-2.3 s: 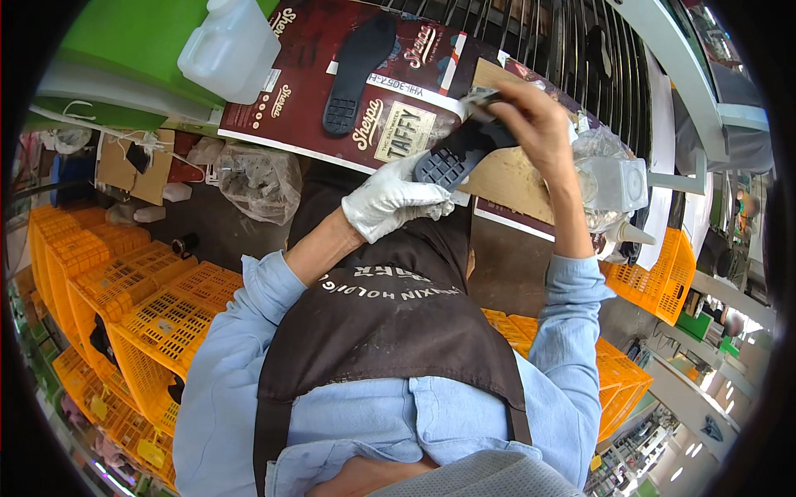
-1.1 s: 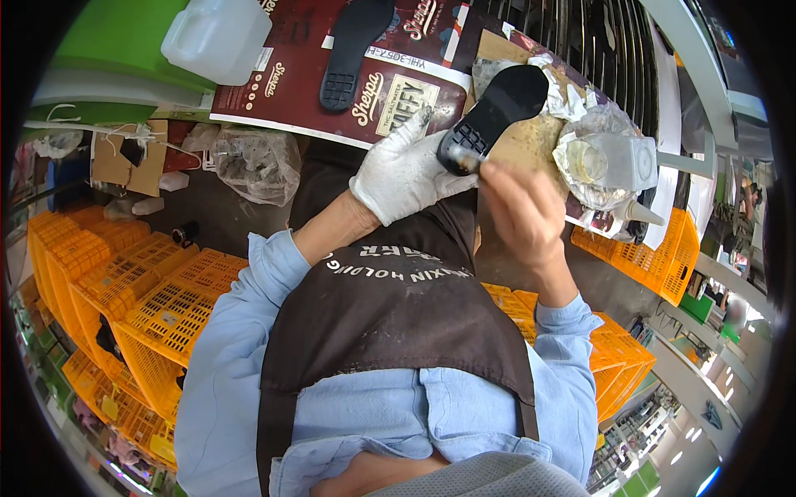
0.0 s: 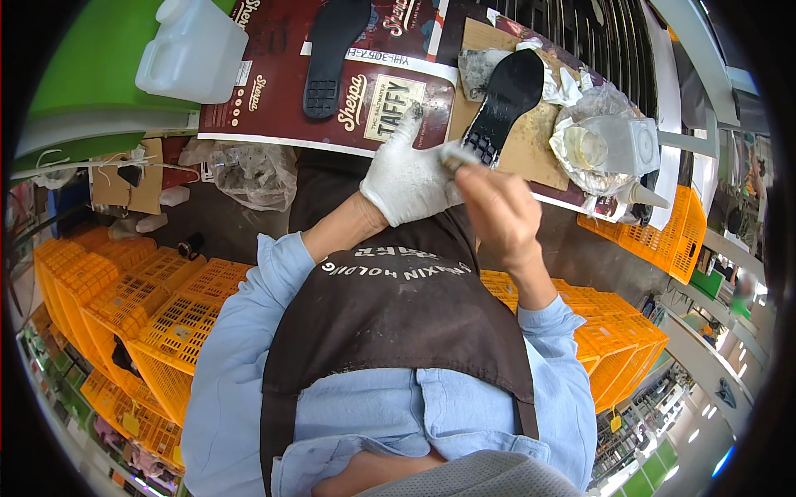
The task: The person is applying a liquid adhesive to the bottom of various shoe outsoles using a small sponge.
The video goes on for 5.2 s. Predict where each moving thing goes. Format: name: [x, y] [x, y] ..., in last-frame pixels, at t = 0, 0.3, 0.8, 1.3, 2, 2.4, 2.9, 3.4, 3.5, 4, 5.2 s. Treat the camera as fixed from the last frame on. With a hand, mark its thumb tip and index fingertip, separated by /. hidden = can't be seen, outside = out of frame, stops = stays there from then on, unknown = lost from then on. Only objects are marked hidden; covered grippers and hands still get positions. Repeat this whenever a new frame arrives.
black shoe outsole: [501, 107] [501, 106] [499, 114] [483, 114] [463, 104] [456, 110] [460, 108] [457, 109] [456, 112] [399, 54] [398, 59]
black shoe outsole: [330, 53] [330, 53] [330, 53] [330, 53] [330, 53] [330, 53] [330, 53] [330, 53] [330, 53] [330, 53] [327, 35]
small sponge applicator: [455, 158] [456, 164] [546, 91] [560, 71] [518, 38] [465, 81] [484, 30] [505, 31] [481, 62] [525, 39] [589, 143]
left hand: [409, 107]/[491, 137] [412, 109]/[486, 136] [453, 140]/[480, 132] [417, 135]/[451, 123] [377, 132]/[421, 121] [375, 130]/[420, 120] [379, 135]/[424, 122] [376, 137]/[420, 118] [376, 139]/[421, 117] [354, 106]/[379, 85] [336, 86]/[310, 60]
right hand: [467, 188]/[467, 174] [476, 181]/[480, 166] [557, 95]/[566, 79] [568, 76]/[580, 62] [524, 39]/[527, 16] [481, 63]/[468, 35] [500, 28]/[501, 2] [523, 27]/[525, 4] [503, 41]/[499, 14] [551, 44]/[556, 30] [592, 147]/[600, 143]

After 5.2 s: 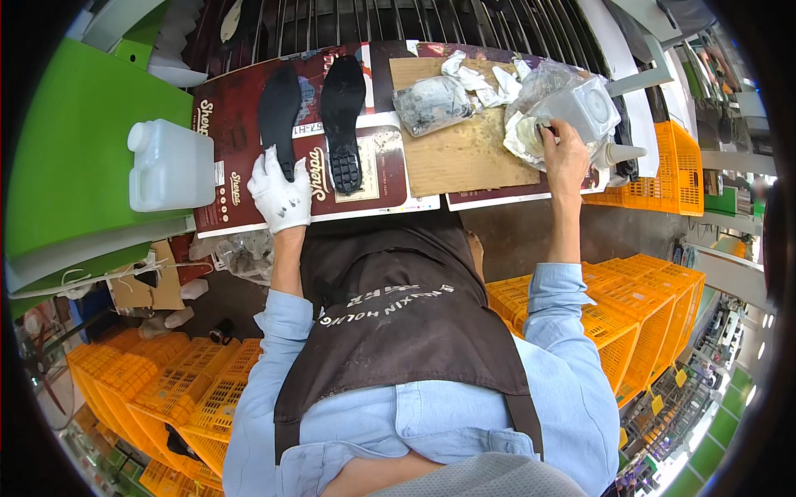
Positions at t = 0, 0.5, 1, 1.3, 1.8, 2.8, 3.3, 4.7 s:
black shoe outsole: [277, 119] [268, 129] [290, 121] [426, 138] [437, 147] [433, 149] [427, 151] [415, 161]
small sponge applicator: [544, 128] [553, 131] [546, 132] [547, 120] [447, 98] [461, 101] [472, 67] [408, 104]
left hand: [300, 162]/[270, 147] [280, 167]/[244, 153] [296, 166]/[309, 155] [424, 195]/[427, 185] [440, 218]/[445, 193] [431, 216]/[437, 191] [418, 218]/[425, 190] [407, 214]/[418, 184]
right hand: [548, 130]/[554, 122] [557, 135]/[565, 123] [552, 139]/[559, 127] [556, 127]/[559, 117] [466, 108]/[465, 95] [485, 89]/[486, 78] [482, 63]/[484, 54] [413, 103]/[406, 91]

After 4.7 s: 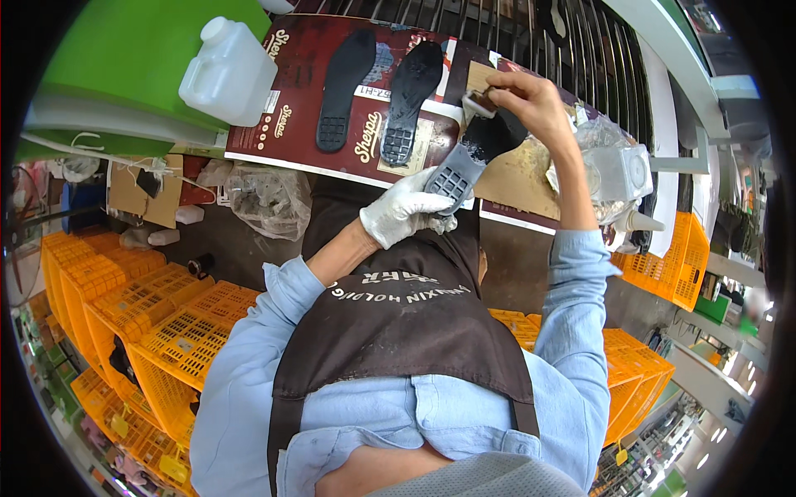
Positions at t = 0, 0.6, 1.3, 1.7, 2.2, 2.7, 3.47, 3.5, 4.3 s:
black shoe outsole: [473, 155] [466, 153] [467, 141] [470, 142] [472, 143] [479, 142] [485, 142] stops
small sponge applicator: [480, 104] [460, 116] [474, 127] [464, 147] [441, 200] [449, 179] [426, 207] [432, 203] [514, 128]
left hand: [449, 200]/[464, 179] [447, 203]/[459, 178] [443, 193]/[454, 168] [412, 158]/[452, 151] [408, 147]/[457, 143] [410, 145]/[463, 147] [406, 138]/[472, 161] [406, 136]/[473, 160] [434, 165]/[464, 167]
right hand: [486, 105]/[482, 93] [469, 114]/[463, 103] [494, 142]/[491, 126] [483, 166]/[479, 150] [465, 215]/[459, 200] [463, 210]/[462, 196] [454, 205]/[453, 192] [456, 204]/[456, 190] [531, 131]/[539, 114]

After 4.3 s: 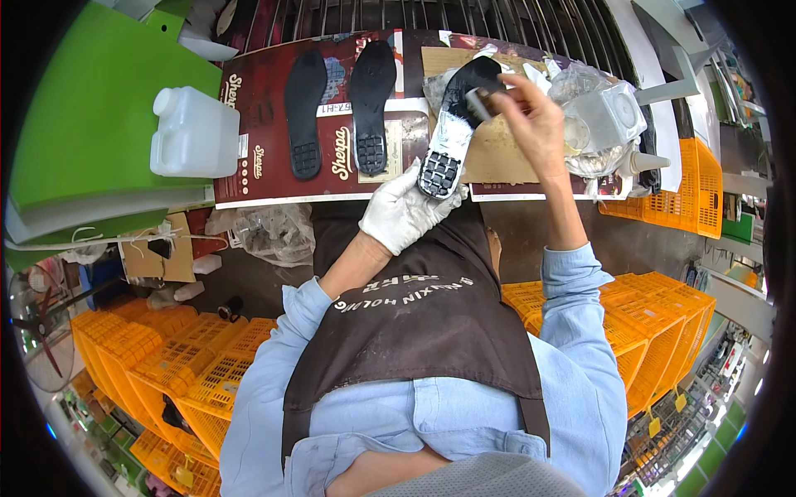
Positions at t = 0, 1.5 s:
black shoe outsole: [456, 125] [437, 131]
small sponge applicator: [481, 103] [465, 62]
left hand: [411, 164]/[443, 156] [372, 166]/[399, 149]
right hand: [499, 100]/[503, 80] [472, 56]/[466, 32]

